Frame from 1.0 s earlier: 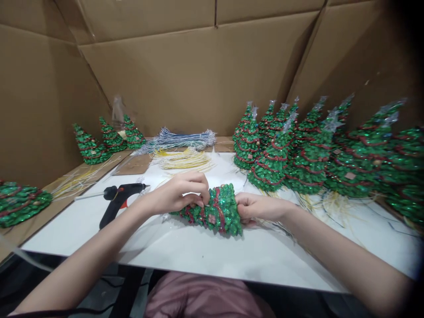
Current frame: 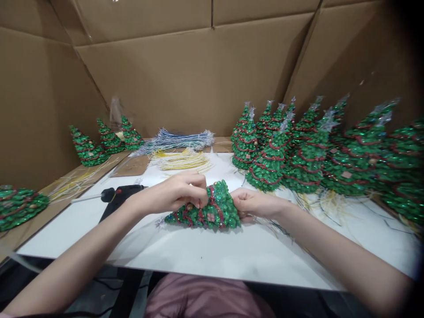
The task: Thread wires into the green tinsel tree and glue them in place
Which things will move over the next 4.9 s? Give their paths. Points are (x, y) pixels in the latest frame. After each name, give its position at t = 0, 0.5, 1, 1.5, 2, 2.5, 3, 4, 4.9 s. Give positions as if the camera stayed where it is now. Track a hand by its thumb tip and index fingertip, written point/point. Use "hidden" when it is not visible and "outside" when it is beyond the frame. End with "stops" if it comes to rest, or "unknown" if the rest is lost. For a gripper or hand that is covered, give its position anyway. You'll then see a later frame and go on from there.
left hand: (193, 194)/(200, 209) (200, 198)/(200, 206) (198, 203)/(198, 207) (196, 204)/(198, 209) (193, 202)/(196, 203) (196, 197)/(198, 202) (196, 198)/(188, 204) (204, 198)/(193, 205) (198, 191)/(200, 198)
right hand: (234, 203)/(241, 210) (234, 203)/(243, 210) (234, 208)/(241, 210) (233, 208)/(241, 212) (228, 208)/(240, 215) (228, 207)/(237, 216) (227, 210)/(236, 218) (227, 209)/(236, 216) (227, 206)/(234, 216)

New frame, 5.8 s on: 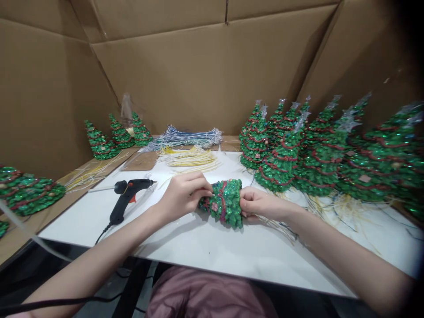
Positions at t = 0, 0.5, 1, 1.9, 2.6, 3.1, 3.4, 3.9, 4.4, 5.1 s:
black hot glue gun: (129, 191) (129, 191) (129, 190) (168, 213) (172, 213) stops
left hand: (207, 189)/(211, 192) (112, 219)/(121, 221) (140, 202)/(135, 199) (175, 227)/(169, 225) (181, 225)/(167, 232) (183, 223)/(166, 233) (182, 225)/(166, 233) (183, 223)/(168, 232) (182, 224)/(167, 232) (183, 225)/(172, 231)
right hand: (238, 203)/(244, 213) (237, 206)/(245, 214) (233, 209)/(243, 216) (225, 219)/(238, 226) stops

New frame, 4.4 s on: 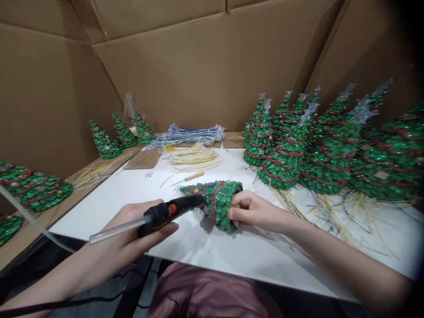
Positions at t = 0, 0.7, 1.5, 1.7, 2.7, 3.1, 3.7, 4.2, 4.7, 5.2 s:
black hot glue gun: (167, 213) (168, 213) (167, 209) (163, 213) (135, 185) (134, 186) (130, 188) stops
left hand: (177, 222)/(162, 230) (178, 223)/(167, 229) (176, 220)/(164, 227) (171, 226)/(158, 233) (144, 191)/(141, 195) (137, 189)/(123, 168) (150, 191)/(153, 165) (221, 177)/(233, 175) (220, 178)/(234, 174) (219, 180)/(234, 174)
right hand: (222, 217)/(236, 226) (223, 218)/(236, 225) (223, 218)/(236, 225) (223, 216)/(236, 224) (231, 206)/(245, 213) (231, 206)/(245, 213) (233, 204)/(245, 212) (236, 200)/(245, 212) (237, 198)/(244, 210) (237, 199)/(244, 208)

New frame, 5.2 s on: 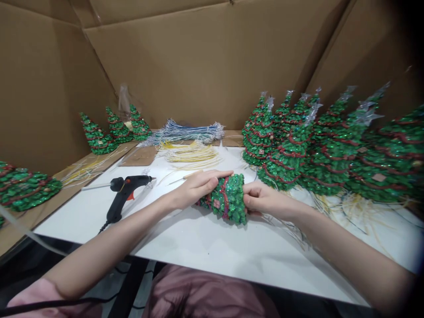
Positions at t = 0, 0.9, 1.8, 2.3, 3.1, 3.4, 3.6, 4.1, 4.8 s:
left hand: (221, 181)/(236, 174) (217, 191)/(233, 173) (218, 191)/(234, 174) (220, 190)/(233, 176) (220, 189)/(231, 177) (217, 189)/(233, 177) (220, 190)/(233, 178) (221, 187)/(231, 180) (220, 191)/(233, 180)
right hand: (241, 200)/(246, 210) (238, 199)/(234, 201) (240, 199)/(238, 204) (240, 198)/(239, 203) (241, 200)/(250, 200) (242, 201)/(244, 204) (241, 200)/(244, 206) (240, 200)/(251, 199) (248, 202)/(254, 204)

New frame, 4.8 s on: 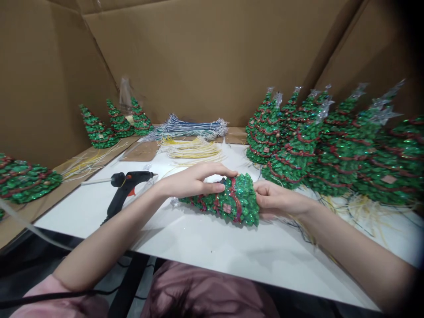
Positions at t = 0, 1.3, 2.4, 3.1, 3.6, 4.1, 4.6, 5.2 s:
left hand: (226, 189)/(239, 177) (222, 190)/(238, 180) (229, 190)/(238, 177) (230, 190)/(240, 179) (227, 191)/(240, 180) (221, 189)/(238, 182) (227, 189)/(238, 179) (225, 163)/(233, 159)

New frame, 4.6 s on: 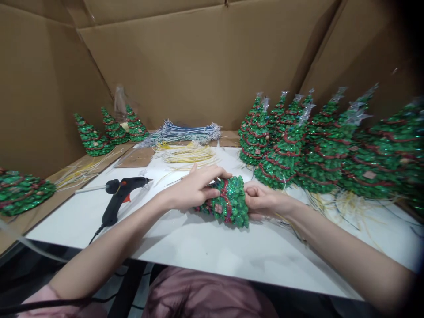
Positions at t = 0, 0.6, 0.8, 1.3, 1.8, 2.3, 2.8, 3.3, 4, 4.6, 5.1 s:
left hand: (220, 191)/(230, 181) (216, 166)/(224, 163) (213, 167)/(224, 158) (218, 189)/(231, 169) (206, 198)/(217, 193) (201, 201)/(215, 196) (203, 201)/(214, 198) (204, 199)/(214, 199) (198, 199)/(213, 195) (201, 199)/(216, 196) (201, 198)/(216, 196)

